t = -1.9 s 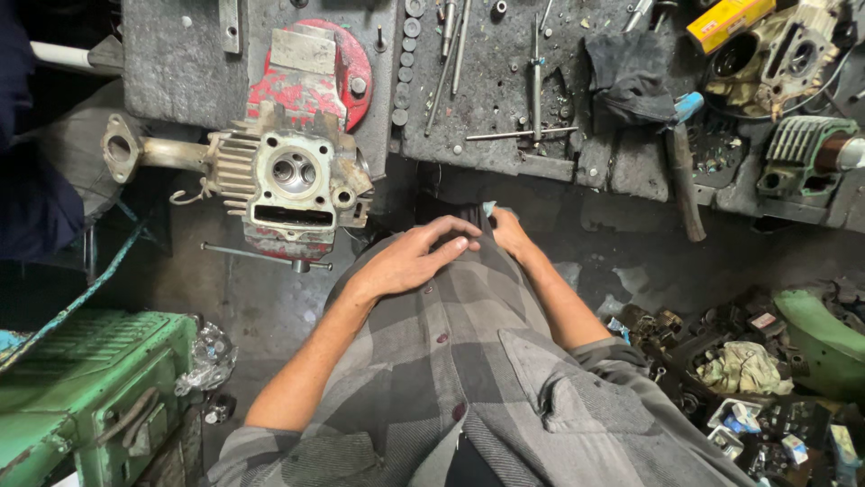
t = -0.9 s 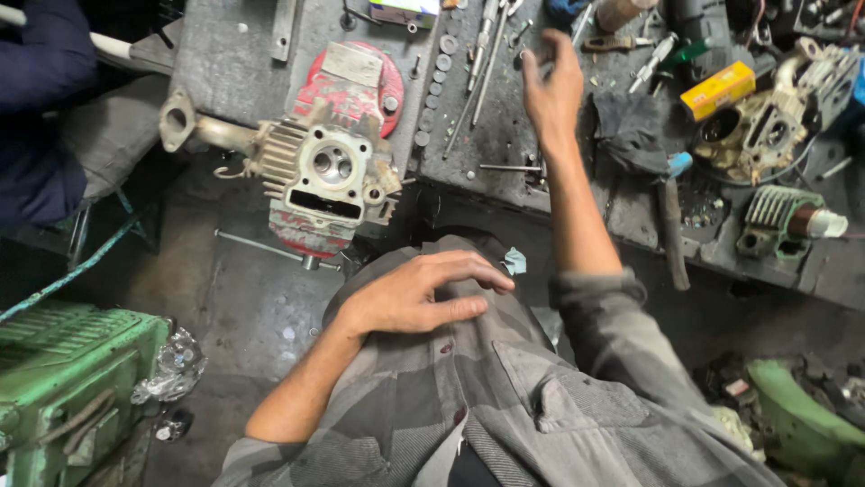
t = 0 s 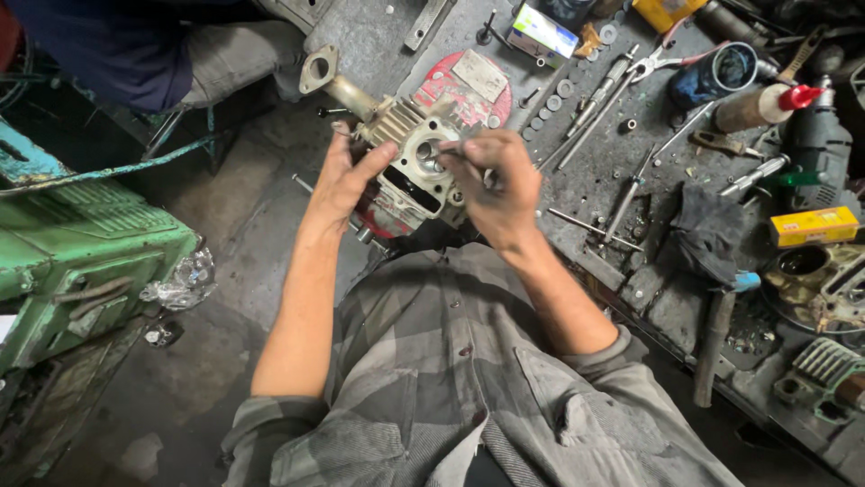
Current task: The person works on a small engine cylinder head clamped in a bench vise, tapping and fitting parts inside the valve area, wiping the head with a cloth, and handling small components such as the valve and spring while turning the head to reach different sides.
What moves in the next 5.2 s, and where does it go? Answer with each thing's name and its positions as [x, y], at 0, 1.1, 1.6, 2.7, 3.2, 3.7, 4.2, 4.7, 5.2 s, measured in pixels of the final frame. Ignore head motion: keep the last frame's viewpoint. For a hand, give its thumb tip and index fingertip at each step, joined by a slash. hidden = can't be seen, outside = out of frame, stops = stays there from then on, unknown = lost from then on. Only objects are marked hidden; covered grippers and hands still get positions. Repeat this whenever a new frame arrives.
left hand: [390, 150]/[375, 113] [383, 152]/[382, 109] [383, 149]/[384, 108] [387, 151]/[382, 102] [388, 148]/[377, 104] [389, 151]/[389, 103] [386, 149]/[377, 98] [389, 148]/[381, 107] [397, 161]/[382, 130]
right hand: [449, 158]/[476, 152] [453, 183]/[457, 174] [440, 188]/[440, 169] [457, 193]/[460, 165] [444, 194]/[436, 149] [451, 185]/[439, 156] [442, 194]/[425, 166] [446, 193]/[427, 170] [450, 200]/[432, 176]

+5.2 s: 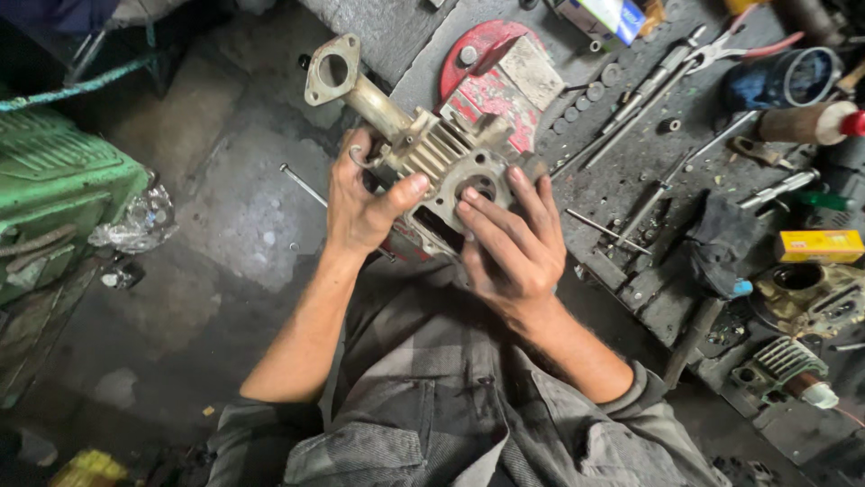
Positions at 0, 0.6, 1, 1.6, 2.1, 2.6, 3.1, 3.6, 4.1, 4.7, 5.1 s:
small steel engine valve: [474, 189] [483, 215] [486, 226] [486, 228] [486, 233] [494, 235] [502, 235] [499, 217] [479, 188] [559, 272] [506, 261]
left hand: [422, 180]/[400, 128] [425, 207]/[399, 146] [425, 223]/[398, 155] [424, 219]/[397, 153] [424, 215]/[401, 151] [427, 223]/[402, 156] [431, 214]/[402, 147] [434, 207]/[408, 144] [426, 181]/[409, 100] [418, 158]/[423, 91] [425, 159]/[438, 115]
right hand: [479, 227]/[465, 204] [484, 253]/[469, 230] [485, 267]/[470, 243] [484, 269]/[471, 244] [482, 272]/[472, 251] [487, 277]/[479, 254] [494, 278]/[490, 254] [503, 251]/[493, 237] [484, 212]/[476, 200] [549, 287]/[584, 276] [621, 267]/[614, 239]

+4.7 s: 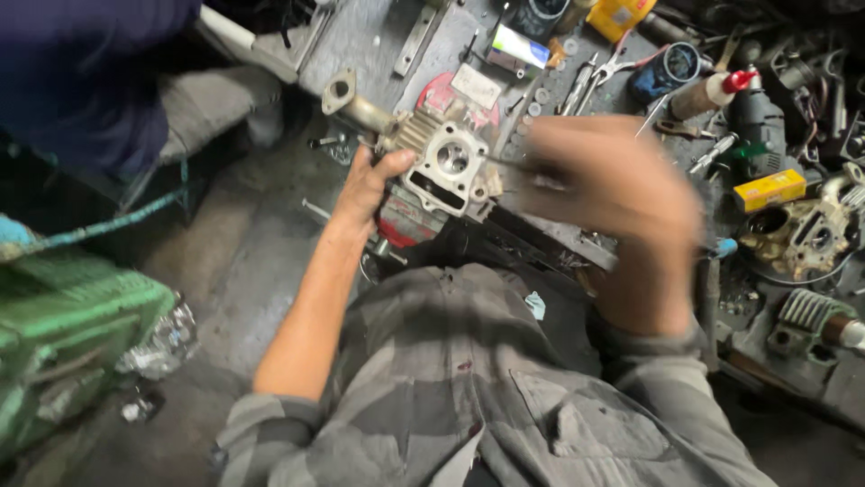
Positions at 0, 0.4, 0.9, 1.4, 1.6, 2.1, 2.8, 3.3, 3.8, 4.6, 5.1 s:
small steel engine valve: [520, 165] [485, 187] [451, 208] [528, 189] [513, 233] [508, 269] [519, 272] [501, 281] [493, 285] [468, 265] [531, 253]
left hand: [407, 154]/[403, 120] [412, 155]/[418, 136] [400, 161]/[387, 135] [376, 312]/[362, 315] [416, 331]/[411, 327] [509, 276]/[498, 260] [512, 275]/[505, 263] [497, 285]/[490, 274] [494, 287]/[487, 276] [459, 270]/[452, 265] [535, 263]/[530, 278]
right hand: [521, 189]/[541, 167] [583, 193]/[569, 173] [426, 202]/[451, 141] [536, 202]/[527, 193] [528, 245]/[522, 235] [522, 280]/[505, 270] [721, 100]/[761, 67] [707, 95]/[732, 73] [810, 83]/[702, 71] [578, 225]/[529, 182] [600, 242]/[530, 220]

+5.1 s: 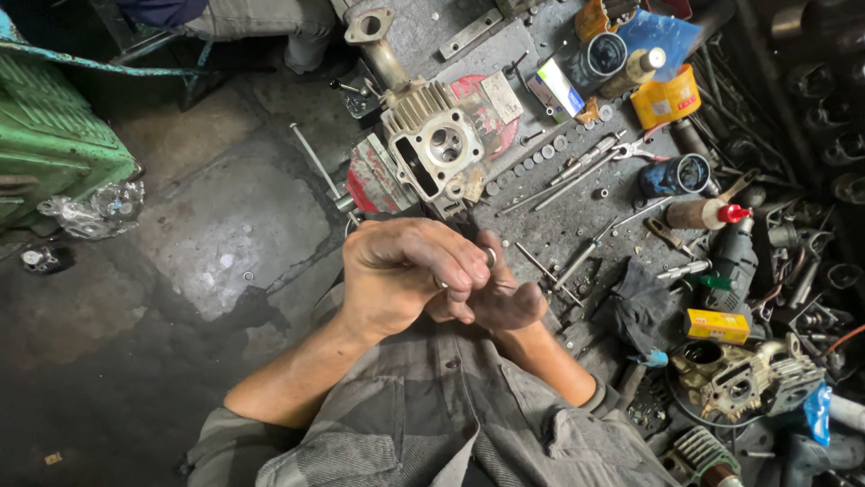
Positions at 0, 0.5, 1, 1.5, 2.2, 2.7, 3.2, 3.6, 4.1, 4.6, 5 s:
small steel engine valve: [473, 265] [480, 255] [485, 262] [482, 259] [484, 256] [475, 249] [480, 237] stops
left hand: [468, 271]/[454, 280] [470, 276]/[455, 284] [474, 273]/[455, 281] [473, 266]/[451, 265] [483, 261]/[455, 248] [490, 268]/[442, 234] [484, 253]/[446, 223] [479, 253]/[448, 234] [481, 251]/[453, 241] [487, 257]/[446, 231] [478, 239]/[458, 232]
right hand: [544, 291]/[490, 239] [482, 273]/[469, 236] [501, 295]/[490, 234] [496, 298]/[492, 240] [497, 294]/[510, 238] [491, 292]/[505, 241] [497, 284]/[525, 217] [477, 288]/[514, 220] [499, 281]/[506, 216] [498, 282]/[503, 231] [496, 277]/[501, 228]

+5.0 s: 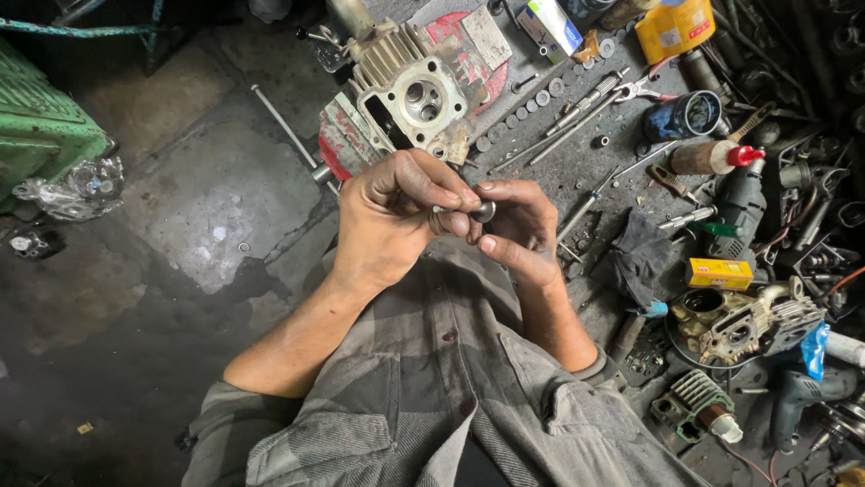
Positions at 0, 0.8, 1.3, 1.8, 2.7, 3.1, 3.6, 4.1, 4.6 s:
left hand: [463, 210]/[440, 203] [468, 215]/[440, 201] [471, 215]/[427, 190] [469, 216]/[439, 191] [467, 211]/[456, 195] [472, 219]/[432, 194] [469, 209]/[446, 187] [461, 199]/[460, 193] [453, 266]/[459, 276]
right hand: [487, 245]/[491, 191] [487, 242]/[494, 193] [487, 243]/[494, 192] [481, 239]/[491, 190] [486, 238]/[491, 192] [486, 240]/[494, 195] [485, 235]/[490, 186] [481, 235]/[485, 193] [465, 235]/[482, 214]

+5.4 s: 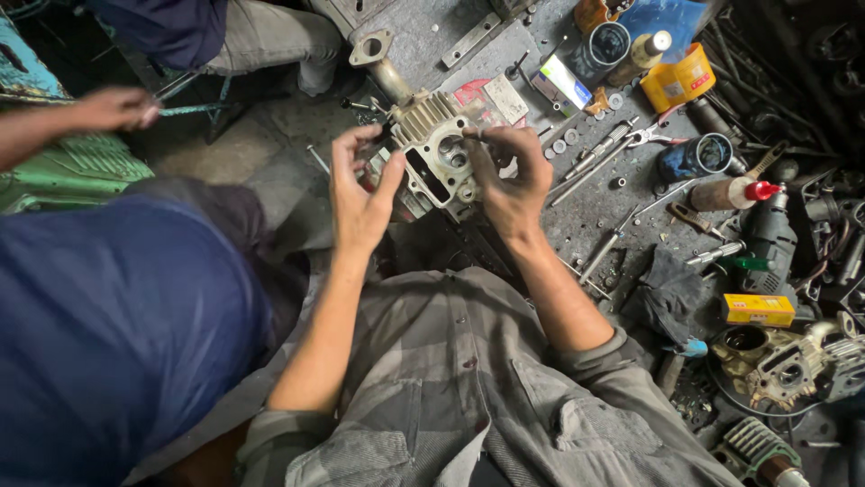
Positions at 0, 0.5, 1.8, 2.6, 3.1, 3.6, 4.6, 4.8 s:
small steel engine valve: [466, 135] [458, 141] [455, 149] stops
left hand: [403, 158]/[372, 129] [409, 136]/[410, 104] [407, 137]/[422, 108] [406, 138]/[423, 105] [408, 137]/[423, 107] [407, 136]/[424, 106] [407, 138]/[413, 99] [407, 139]/[409, 98]
right hand: [471, 147]/[489, 130] [464, 147]/[474, 133] [462, 173]/[455, 157] [458, 173]/[456, 158] stops

